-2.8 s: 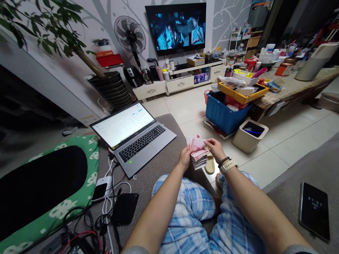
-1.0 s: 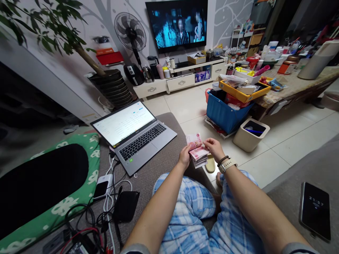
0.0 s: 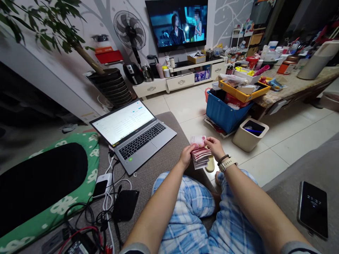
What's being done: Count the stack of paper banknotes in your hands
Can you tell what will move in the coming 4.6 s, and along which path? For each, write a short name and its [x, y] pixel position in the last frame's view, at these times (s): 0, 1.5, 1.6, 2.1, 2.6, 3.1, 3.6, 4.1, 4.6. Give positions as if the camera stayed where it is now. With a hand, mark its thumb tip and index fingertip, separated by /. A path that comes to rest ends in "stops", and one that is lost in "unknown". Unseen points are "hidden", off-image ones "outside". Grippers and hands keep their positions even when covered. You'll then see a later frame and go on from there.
stack of paper banknotes: [199, 152] [197, 153] [199, 153] [201, 157] [192, 148] [193, 158] [188, 153] stops
left hand: [195, 145]/[197, 146] [189, 147]/[200, 152] [190, 148]/[198, 151] [196, 156]/[196, 150] [193, 153]/[192, 150] [193, 150]/[201, 147] [186, 147]/[192, 142] stops
right hand: [203, 140]/[205, 143] [201, 156]/[199, 150] [203, 156]/[201, 149] [203, 156]/[202, 152] unknown

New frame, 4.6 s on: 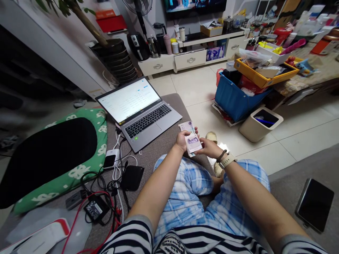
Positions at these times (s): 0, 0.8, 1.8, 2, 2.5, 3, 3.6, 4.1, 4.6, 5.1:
stack of paper banknotes: [191, 139] [190, 138] [190, 138] [190, 138] [195, 145] [195, 148] [196, 146] [204, 139] stops
left hand: [190, 133]/[196, 128] [190, 133]/[196, 128] [190, 134]/[196, 129] [190, 134]/[196, 129] [200, 141]/[202, 136] [204, 144]/[204, 142] [198, 143]/[203, 131] [202, 137]/[199, 133] [202, 135]/[205, 136] [201, 134]/[204, 137]
right hand: [194, 155]/[196, 145] [194, 157]/[195, 144] [193, 157]/[193, 148] [193, 156]/[192, 148] [198, 139]/[205, 122] [197, 138]/[200, 125] [200, 139]/[198, 138] [208, 132]/[207, 132] [207, 132]/[206, 134] [207, 131]/[205, 136]

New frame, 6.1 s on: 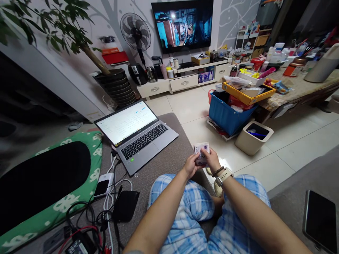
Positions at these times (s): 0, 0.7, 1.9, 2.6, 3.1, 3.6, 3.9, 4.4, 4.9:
left hand: [200, 153]/[202, 154] [198, 153]/[197, 151] [196, 151]/[196, 150] [193, 148]/[197, 149] [193, 149]/[197, 149] [193, 149]/[197, 149] [194, 150]/[197, 150] [197, 153]/[197, 150] [193, 149]/[196, 149]

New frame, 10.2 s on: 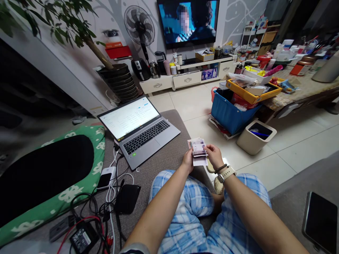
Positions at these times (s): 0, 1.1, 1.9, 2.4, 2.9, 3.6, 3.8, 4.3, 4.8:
left hand: [195, 147]/[198, 147] [196, 148]/[198, 148] [197, 147]/[198, 147] [196, 148]/[198, 148] [200, 152]/[199, 149] [197, 146]/[199, 148] stops

